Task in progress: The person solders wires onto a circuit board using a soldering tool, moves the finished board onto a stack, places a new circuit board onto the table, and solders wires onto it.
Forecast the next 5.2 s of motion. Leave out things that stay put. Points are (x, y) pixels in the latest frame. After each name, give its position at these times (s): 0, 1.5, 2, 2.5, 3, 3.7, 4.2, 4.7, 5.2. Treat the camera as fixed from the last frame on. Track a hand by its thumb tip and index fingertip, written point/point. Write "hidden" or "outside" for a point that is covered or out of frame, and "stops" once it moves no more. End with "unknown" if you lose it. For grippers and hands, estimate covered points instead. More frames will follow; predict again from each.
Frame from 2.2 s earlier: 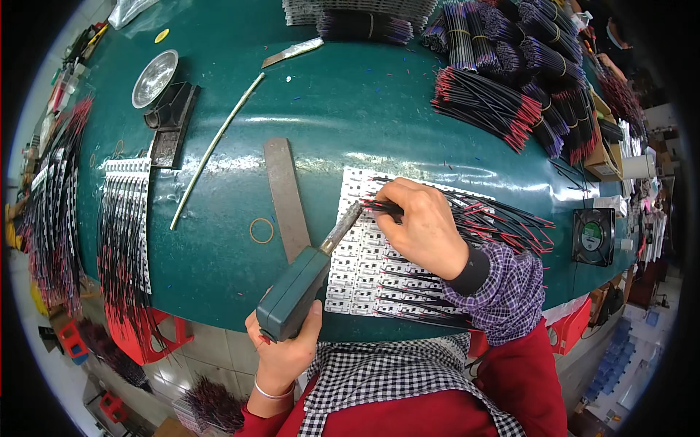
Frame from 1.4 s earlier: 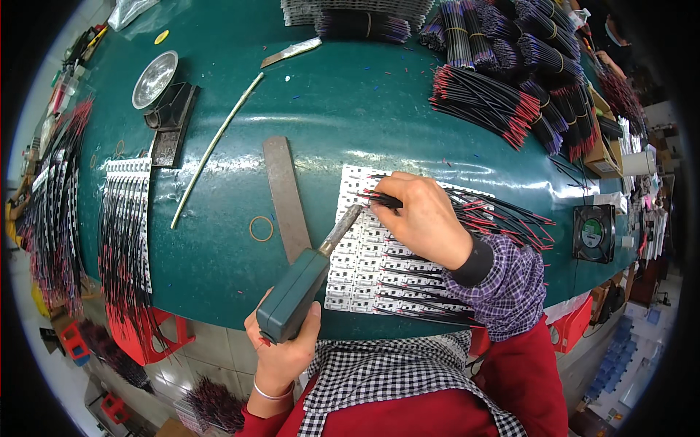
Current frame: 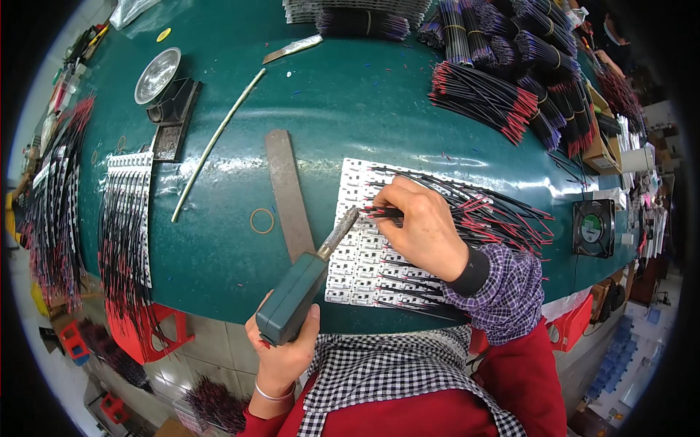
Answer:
teal soldering gun: (297, 291) (269, 301) (284, 305) (291, 304) (293, 307) (271, 317) (289, 316) (286, 321) (293, 320)
small bunch of red-tipped black wires: (390, 213) (406, 206) (389, 223) (388, 222) (388, 220) (395, 224) (389, 240) (388, 238) (390, 231)
left hand: (314, 308)/(303, 296) (291, 318)/(275, 299) (303, 324)/(285, 302) (313, 321)/(303, 311) (312, 324)/(301, 313) (299, 331)/(283, 316) (310, 334)/(298, 324) (309, 335)/(298, 326) (311, 335)/(301, 329)
right hand: (382, 217)/(383, 210) (391, 214)/(386, 195) (375, 228)/(380, 221) (374, 228)/(381, 223) (374, 225)/(379, 220) (386, 235)/(384, 224) (374, 243)/(378, 238) (375, 241)/(379, 236) (374, 237)/(376, 230)

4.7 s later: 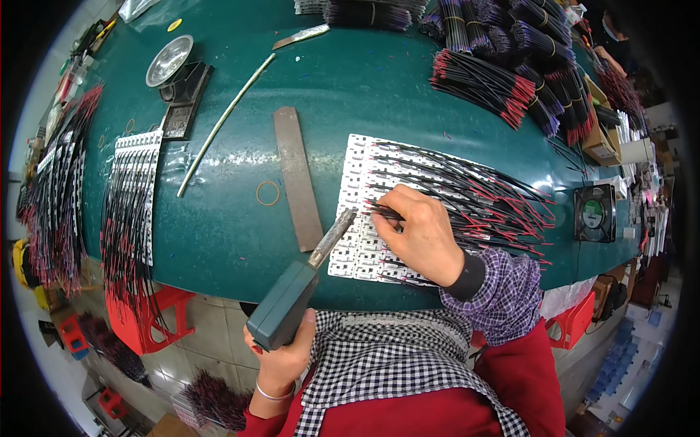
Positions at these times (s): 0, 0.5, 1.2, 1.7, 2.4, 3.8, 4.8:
teal soldering gun: (288, 297) (295, 296) (275, 304) (289, 304) (285, 307) (284, 313) (292, 318)
small bunch of red-tipped black wires: (392, 214) (394, 207) (399, 223) (389, 230) (389, 227) (390, 224) (389, 245)
left hand: (312, 312)/(300, 303) (313, 313)/(303, 306) (301, 319)/(285, 305) (310, 324)/(294, 302) (308, 324)/(292, 303) (309, 328)/(297, 313) (309, 332)/(297, 319)
right hand: (379, 217)/(383, 212) (378, 213)/(380, 207) (386, 225)/(382, 217) (373, 231)/(377, 225) (374, 229)/(378, 224) (374, 227)/(380, 226) (375, 244)/(379, 241)

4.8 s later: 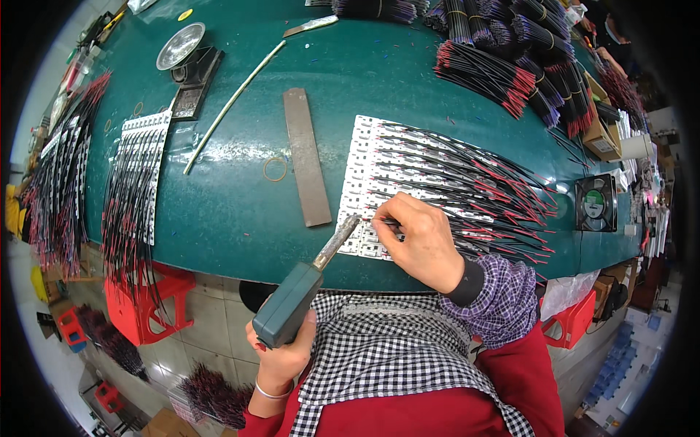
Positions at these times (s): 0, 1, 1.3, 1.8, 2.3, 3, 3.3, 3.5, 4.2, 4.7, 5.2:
teal soldering gun: (293, 298) (289, 300) (294, 301) (279, 305) (278, 307) (291, 310) (294, 309) (288, 311) (275, 315) (264, 303) (269, 306)
small bunch of red-tipped black wires: (394, 224) (394, 223) (394, 216) (394, 216) (391, 233) (389, 238) (390, 238) (390, 237) hidden hidden hidden
left hand: (310, 314)/(299, 300) (311, 316)/(299, 301) (311, 315)/(302, 302) (304, 321)/(289, 302) (296, 322)/(282, 302) (310, 323)/(299, 310) (311, 324)/(302, 313) (308, 326)/(299, 314) (297, 328)/(286, 312) (284, 315)/(267, 296) (289, 319)/(273, 297)
right hand: (379, 222)/(383, 220) (379, 221)/(383, 220) (378, 218)/(383, 219) (379, 221)/(383, 218) (380, 239)/(372, 225) (377, 234)/(379, 233) (377, 233)/(380, 234) (376, 233)/(380, 234) (378, 235)/(382, 234) (451, 80)/(453, 78) (459, 87)/(456, 82)

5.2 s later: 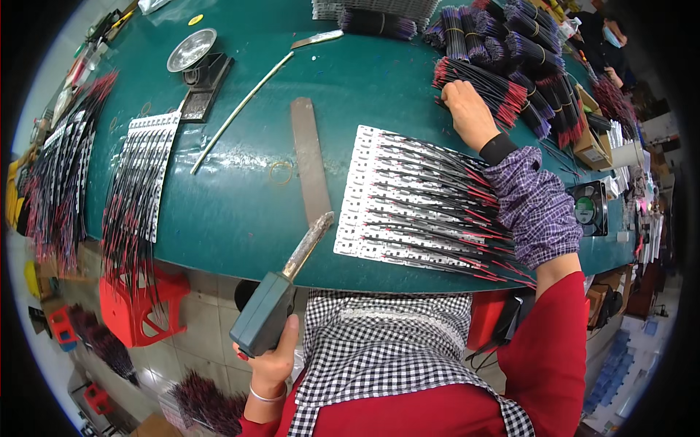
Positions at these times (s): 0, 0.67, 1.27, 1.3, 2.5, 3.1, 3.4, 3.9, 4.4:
teal soldering gun: (268, 307) (286, 323) (290, 324) (291, 325) (298, 327) (202, 258) (218, 215) (167, 262) (138, 402)
white circuit board with many wires: (413, 200) (413, 200) (413, 200) (413, 200) (413, 200) (416, 202) (415, 198) (428, 170) (145, 136)
single red-tipped black wire: (465, 106) (382, 257) (383, 255) (382, 255) (385, 252) hidden hidden hidden hidden
left hand: (288, 320)/(273, 299) (304, 335)/(292, 319) (307, 337)/(300, 326) (307, 337)/(301, 326) (309, 342)/(305, 332) (227, 280)/(224, 257) (241, 242)/(244, 216) (186, 284)/(185, 261) (151, 389)/(135, 378)
right hand: (453, 101)/(450, 96) (370, 253)/(374, 252) (370, 252)/(374, 252) (370, 252)/(373, 252) (369, 250)/(375, 250) (425, 183)/(421, 142) (419, 186)/(410, 138) (461, 156)/(454, 115) (157, 105)/(167, 88)

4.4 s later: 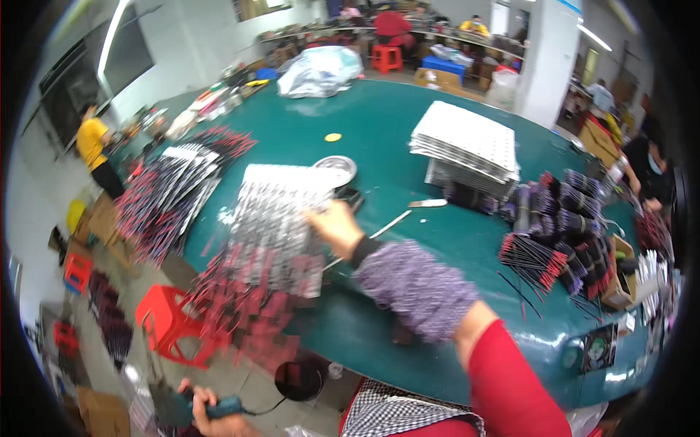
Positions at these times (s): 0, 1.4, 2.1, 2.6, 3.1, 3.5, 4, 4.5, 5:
teal soldering gun: (170, 400) (381, 291) (316, 285) (215, 302) (175, 307) (394, 312) (431, 329) (431, 333) (440, 340)
white circuit board with many wires: (279, 227) (257, 243) stops
white circuit board panel: (467, 133) (459, 333) (434, 324) stops
bunch of red-tipped black wires: hidden hidden hidden (528, 253) (525, 277) (523, 323) (520, 317) stops
left hand: (193, 399)/(180, 384) (385, 316)/(369, 291) (333, 306)/(321, 291) (257, 298)/(238, 273) (156, 268)/(135, 226) (411, 338)/(391, 306) (446, 347)/(435, 337) (446, 350)/(436, 346) (448, 354)/(444, 345)
right hand: (304, 215)/(311, 203) (449, 379)/(442, 356) (500, 268)/(518, 237) (515, 242)/(516, 237) (507, 296)/(511, 285) (501, 316)/(500, 307) (495, 320)/(493, 305) (496, 317)/(497, 304) (492, 313)/(495, 305)

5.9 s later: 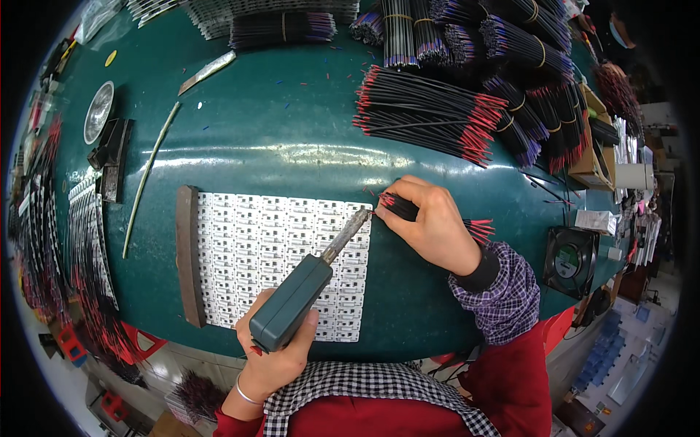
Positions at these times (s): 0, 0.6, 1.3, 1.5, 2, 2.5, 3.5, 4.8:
teal soldering gun: (296, 295) (294, 297) (293, 298) (296, 296) (237, 290) (255, 299) (302, 310) (274, 317)
bunch of red-tipped black wires: (435, 220) (435, 220) (435, 219) (435, 217) (435, 218) (435, 242) (435, 243) (438, 234)
left hand: (312, 318)/(304, 302) (310, 316)/(302, 302) (309, 318)/(303, 306) (310, 316)/(304, 304) (274, 322)/(253, 286) (295, 331)/(272, 295) (317, 327)/(311, 321) (300, 337)/(287, 314)
right hand: (382, 214)/(387, 200) (383, 214)/(385, 202) (381, 212)/(385, 198) (380, 210)/(385, 198) (381, 212)/(383, 201) (394, 239)/(382, 221) stops

